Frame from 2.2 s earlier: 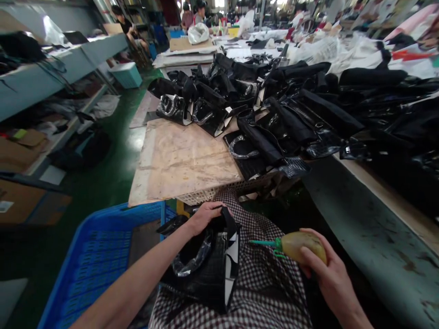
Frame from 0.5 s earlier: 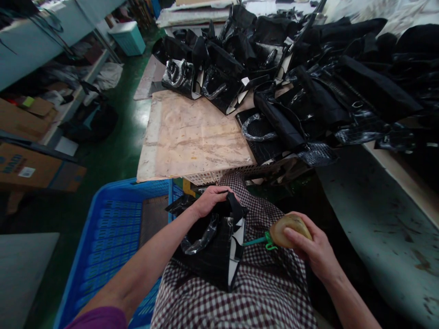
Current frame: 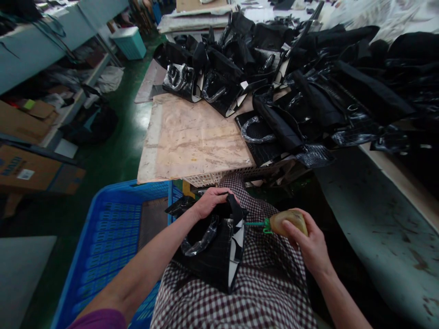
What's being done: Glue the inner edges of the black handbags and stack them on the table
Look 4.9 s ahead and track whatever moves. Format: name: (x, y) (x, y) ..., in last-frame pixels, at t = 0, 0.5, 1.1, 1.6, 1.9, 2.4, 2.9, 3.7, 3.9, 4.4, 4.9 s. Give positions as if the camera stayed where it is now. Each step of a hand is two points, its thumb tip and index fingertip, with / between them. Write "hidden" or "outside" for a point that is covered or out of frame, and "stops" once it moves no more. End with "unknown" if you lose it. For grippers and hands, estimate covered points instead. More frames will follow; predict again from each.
black patent handbag: (210, 240) (210, 239) (210, 240) (211, 242) (210, 242) (210, 242) (211, 242) (204, 201) (193, 219) stops
glue bottle with green nozzle: (285, 224) (287, 232) (288, 240) (289, 249) (290, 247) (290, 243) (287, 231) (338, 248) (323, 249) (284, 218) (276, 214)
left hand: (233, 196)/(238, 202) (234, 196)/(238, 202) (234, 197)/(238, 202) (235, 197)/(239, 202) (235, 198)/(240, 202) (235, 198)/(239, 203) (235, 198)/(239, 203) (218, 216)/(236, 213) (209, 229)/(225, 228) (206, 220)/(211, 220) (204, 228)/(214, 228)
right hand: (285, 221)/(290, 213) (286, 230)/(289, 219) (288, 236)/(289, 224) (289, 246)/(290, 232) (288, 247)/(293, 232) (288, 242)/(292, 229) (286, 232)/(293, 220) (352, 248)/(333, 231) (330, 247)/(322, 233) (284, 219)/(289, 206) (273, 217)/(279, 202)

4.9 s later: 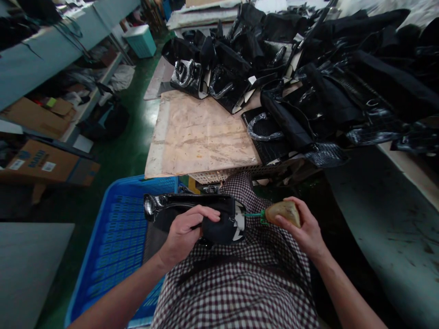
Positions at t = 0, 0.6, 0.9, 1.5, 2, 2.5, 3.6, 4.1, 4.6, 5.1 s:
black patent handbag: (197, 217) (196, 216) (197, 217) (195, 219) (195, 219) (195, 223) (193, 225) (193, 230) stops
glue bottle with green nozzle: (281, 215) (281, 218) (283, 225) (284, 226) (284, 222) (284, 226) (287, 221) (284, 231) (283, 233) (284, 238)
left hand: (206, 224)/(217, 225) (209, 225)/(219, 228) (208, 226)/(219, 228) (207, 230)/(219, 233) (205, 231)/(219, 234) (204, 235)/(217, 240) (202, 238)/(215, 246) (200, 251)/(216, 260) (200, 246)/(214, 254) (200, 249)/(217, 257)
right hand: (277, 217)/(285, 203) (279, 222)/(287, 206) (280, 228)/(286, 211) (281, 228)/(287, 213) (281, 226)/(290, 210) (283, 227)/(288, 215) (285, 223)/(296, 210) (282, 232)/(289, 220) (282, 234)/(290, 222) (282, 232)/(286, 227)

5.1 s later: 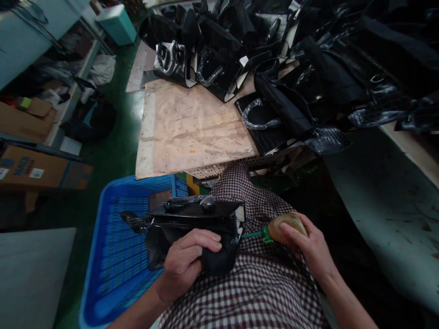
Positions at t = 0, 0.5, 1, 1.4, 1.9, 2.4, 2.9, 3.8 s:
glue bottle with green nozzle: (285, 229) (283, 240) (285, 244) (292, 241) (287, 238) (289, 239) (286, 243) (285, 234)
left hand: (200, 250)/(217, 257) (199, 246)/(214, 253) (200, 242)/(213, 249) (200, 241)/(212, 249) (201, 242)/(213, 250) (200, 241)/(214, 249) (200, 242)/(213, 252) (200, 233)/(214, 238)
right hand: (283, 224)/(286, 217) (283, 233)/(282, 228) (284, 239)/(284, 229) (292, 234)/(289, 229) (286, 233)/(288, 227) (287, 234)/(293, 226) (287, 238)/(288, 230) (284, 238)/(293, 222)

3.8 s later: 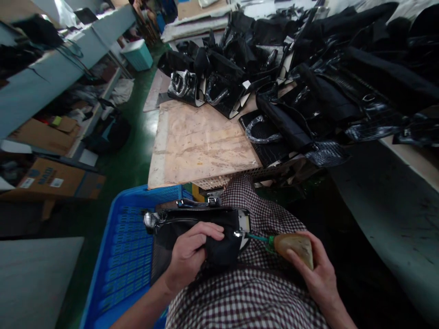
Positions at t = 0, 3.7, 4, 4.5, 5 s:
black patent handbag: (199, 230) hidden (212, 252) (226, 229) (225, 230)
glue bottle with green nozzle: (292, 248) hidden (357, 226) (336, 251) (309, 236)

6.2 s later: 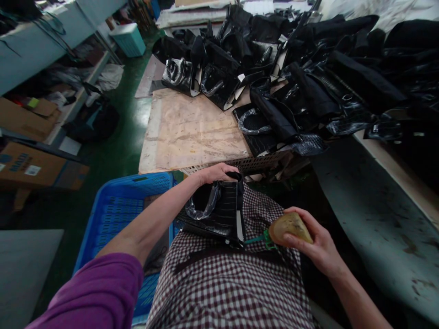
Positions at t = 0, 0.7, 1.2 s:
glue bottle with green nozzle: (287, 230) (288, 232) (296, 226)
right hand: (285, 234)/(287, 213) (287, 237)/(289, 215) (296, 225)/(300, 209)

